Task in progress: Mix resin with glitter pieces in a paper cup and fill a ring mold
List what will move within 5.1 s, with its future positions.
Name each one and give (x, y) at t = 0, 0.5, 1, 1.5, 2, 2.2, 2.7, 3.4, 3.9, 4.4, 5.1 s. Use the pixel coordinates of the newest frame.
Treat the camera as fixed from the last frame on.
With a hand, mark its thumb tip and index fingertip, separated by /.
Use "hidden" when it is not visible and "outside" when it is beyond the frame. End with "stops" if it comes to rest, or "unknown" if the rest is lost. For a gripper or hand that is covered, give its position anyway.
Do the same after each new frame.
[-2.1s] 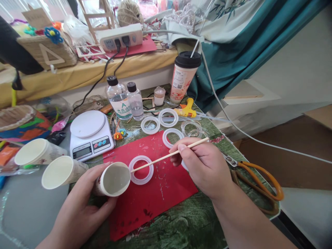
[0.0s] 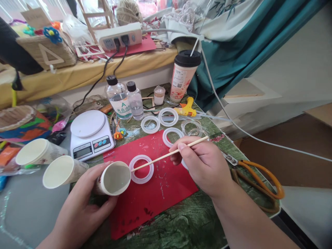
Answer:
wooden stirring stick: (170, 154) (170, 154) (170, 154) (170, 154) (170, 154) (170, 154) (170, 154) (170, 154) (170, 155) (171, 155) (183, 155)
right hand: (178, 143)/(172, 157) (177, 143)/(172, 156) (178, 142)/(173, 157) (177, 143)/(172, 157) (178, 144)/(172, 158) (178, 143)/(173, 158) (178, 144)/(172, 158) (178, 143)/(173, 159) (178, 144)/(173, 159) (178, 146)/(175, 163) (189, 145)/(175, 151)

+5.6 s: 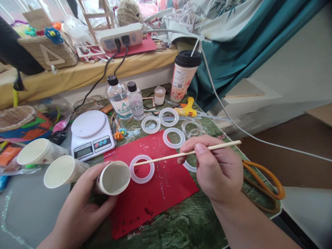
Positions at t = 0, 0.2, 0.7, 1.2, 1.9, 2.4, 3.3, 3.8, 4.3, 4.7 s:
paper cup of resin: (114, 178) (113, 179) (106, 179) (111, 179) stops
wooden stirring stick: (187, 154) (189, 153) (186, 154) (209, 152) (214, 162) (213, 161) (214, 173) (209, 175) (212, 175) (209, 171)
left hand: (112, 186)/(111, 166) (112, 186)/(109, 165) (110, 185)/(99, 165) (112, 186)/(107, 164) (112, 187)/(108, 165) stops
right hand: (194, 143)/(181, 150) (197, 143)/(183, 149) (193, 145)/(180, 150) (207, 147)/(197, 151) (206, 156)/(196, 161) (205, 155)/(194, 163) (204, 169)/(192, 174) (200, 169)/(188, 177) (212, 169)/(197, 174) (210, 165)/(194, 170)

